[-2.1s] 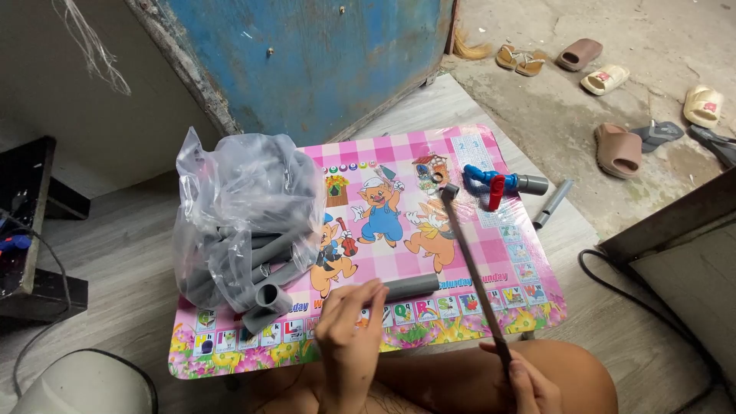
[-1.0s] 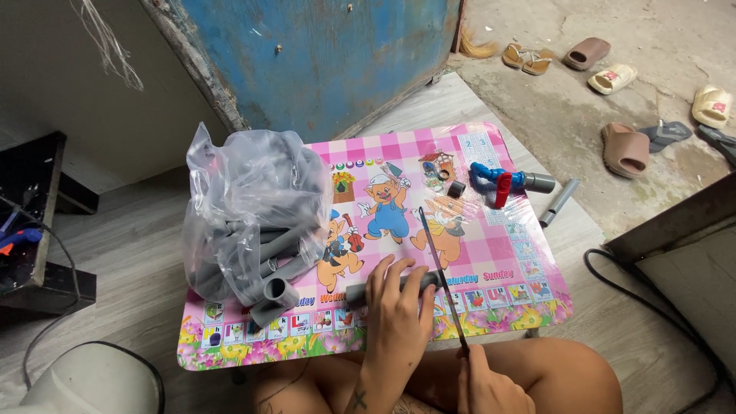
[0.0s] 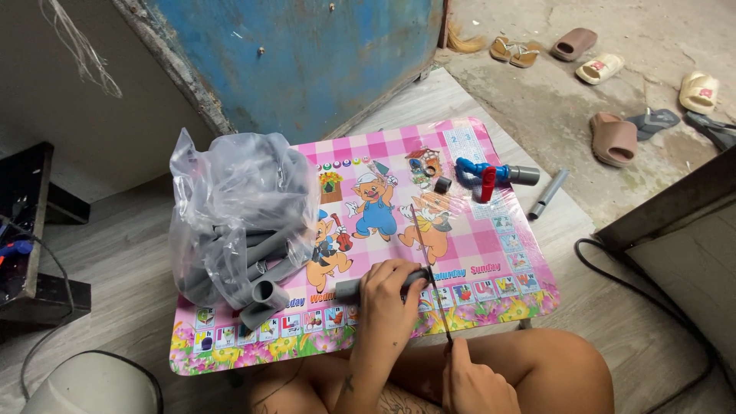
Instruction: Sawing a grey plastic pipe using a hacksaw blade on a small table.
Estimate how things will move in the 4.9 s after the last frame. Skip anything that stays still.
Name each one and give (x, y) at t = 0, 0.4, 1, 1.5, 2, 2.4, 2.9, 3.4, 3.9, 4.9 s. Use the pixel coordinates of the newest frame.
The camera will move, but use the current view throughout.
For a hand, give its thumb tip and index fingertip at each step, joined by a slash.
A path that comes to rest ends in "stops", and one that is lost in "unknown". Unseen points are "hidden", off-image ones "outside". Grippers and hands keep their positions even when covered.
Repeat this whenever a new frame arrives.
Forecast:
hacksaw blade: (431, 276) (428, 275) (428, 278) (429, 277) (430, 280) (431, 284) (433, 301) (436, 313) (438, 324) (426, 259)
right hand: (452, 368)/(459, 364) (449, 372)/(453, 365) (448, 379)/(447, 370) (454, 382)/(447, 369) (457, 383)/(449, 370) (453, 386)/(449, 379) outside/(453, 395) outside/(455, 394) outside/(458, 406) (449, 354)/(439, 352)

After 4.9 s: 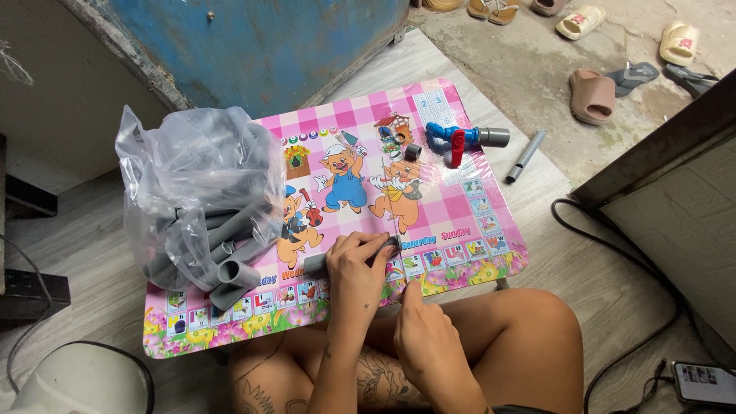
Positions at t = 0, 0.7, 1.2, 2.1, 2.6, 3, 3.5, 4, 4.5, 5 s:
hacksaw blade: (396, 228) (405, 262) (407, 263) (392, 221) (394, 225) (403, 254) (404, 255) (397, 236) (393, 225) (394, 222)
right hand: (420, 318)/(411, 318) (432, 364)/(424, 354) (434, 357)/(431, 350) (420, 313)/(411, 313) (426, 323)/(418, 318) (432, 347)/(430, 348) (430, 344)/(429, 344) (428, 328)/(427, 331) (425, 324)/(418, 302) (425, 323)/(419, 313)

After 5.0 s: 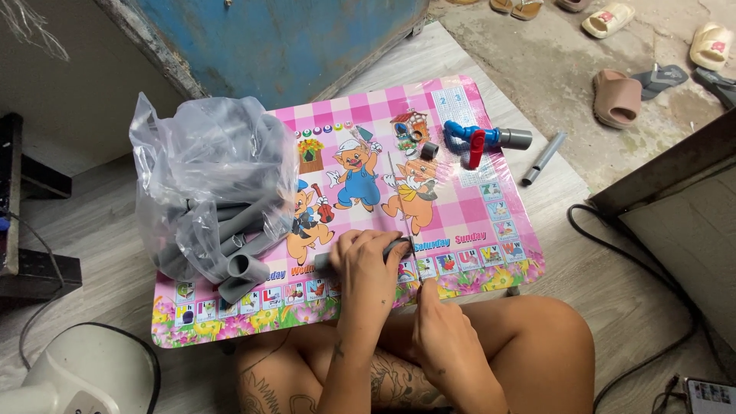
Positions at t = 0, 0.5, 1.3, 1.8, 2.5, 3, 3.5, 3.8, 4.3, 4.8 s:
hacksaw blade: (407, 223) (408, 224) (412, 239) (418, 254) (418, 255) (419, 259) (411, 237) (416, 259) (412, 250) (418, 255)
right hand: (434, 328)/(429, 318) (435, 329)/(432, 318) (447, 350)/(438, 337) (456, 351)/(451, 349) (454, 356)/(445, 350) (456, 372)/(442, 344) (447, 351)/(435, 330) (453, 373)/(438, 359) (442, 363)/(427, 348) (454, 364)/(445, 350)

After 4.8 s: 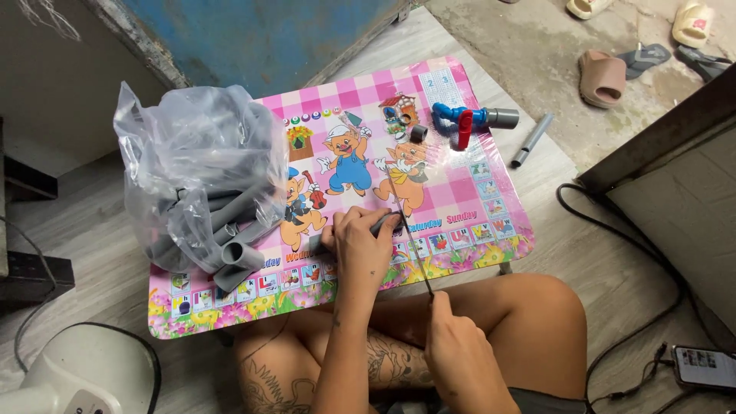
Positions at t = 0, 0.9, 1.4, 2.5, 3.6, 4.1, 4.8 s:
hacksaw blade: (411, 236) (404, 220) (403, 218) (405, 230) (398, 220) (406, 224) (401, 214)
left hand: (396, 217)/(392, 213) (394, 217)/(390, 211) (396, 217)/(390, 214) (396, 218)/(387, 212) (391, 212)/(384, 187) (389, 228)/(383, 212) (383, 224)/(381, 208)
right hand: (449, 338)/(440, 326) (438, 315)/(430, 310) (440, 322)/(427, 310) (447, 333)/(434, 316) (432, 328)/(421, 313) (447, 322)/(435, 310) (440, 304)/(433, 294)

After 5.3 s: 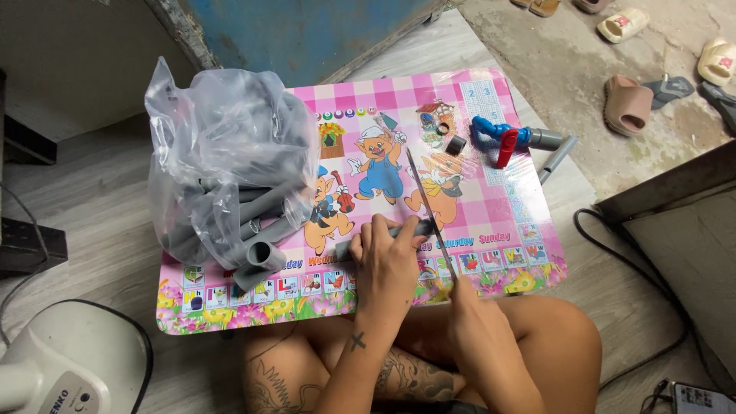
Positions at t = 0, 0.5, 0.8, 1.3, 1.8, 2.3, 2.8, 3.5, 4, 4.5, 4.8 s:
hacksaw blade: (432, 219) (431, 205) (460, 272) (461, 276) (433, 219) (423, 196) (444, 241) (425, 202) (442, 242) (455, 271) (424, 199)
right hand: (460, 311)/(459, 307) (457, 299)/(457, 297) (458, 385)/(490, 348) (466, 371)/(485, 350) (460, 309)/(463, 306) (457, 287)/(454, 282) (475, 329)/(475, 320) (442, 292)/(455, 288) (479, 339)/(477, 325) (468, 376)/(489, 358) (453, 285)/(454, 288)

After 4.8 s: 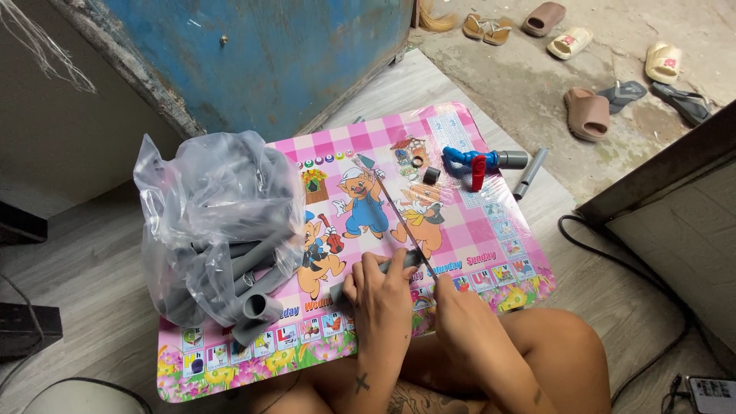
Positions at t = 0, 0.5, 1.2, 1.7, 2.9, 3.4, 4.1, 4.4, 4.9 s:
hacksaw blade: (407, 230) (437, 268) (425, 271) (432, 287) (408, 236) (418, 250) (423, 259) (429, 272) (402, 227)
right hand: (447, 310)/(449, 313) (464, 345)/(472, 344) (454, 346)/(461, 344) (457, 353)/(461, 352) (447, 321)/(449, 318) (462, 337)/(461, 333) (467, 354)/(465, 338) (486, 375)/(476, 356) (451, 313)/(446, 309)

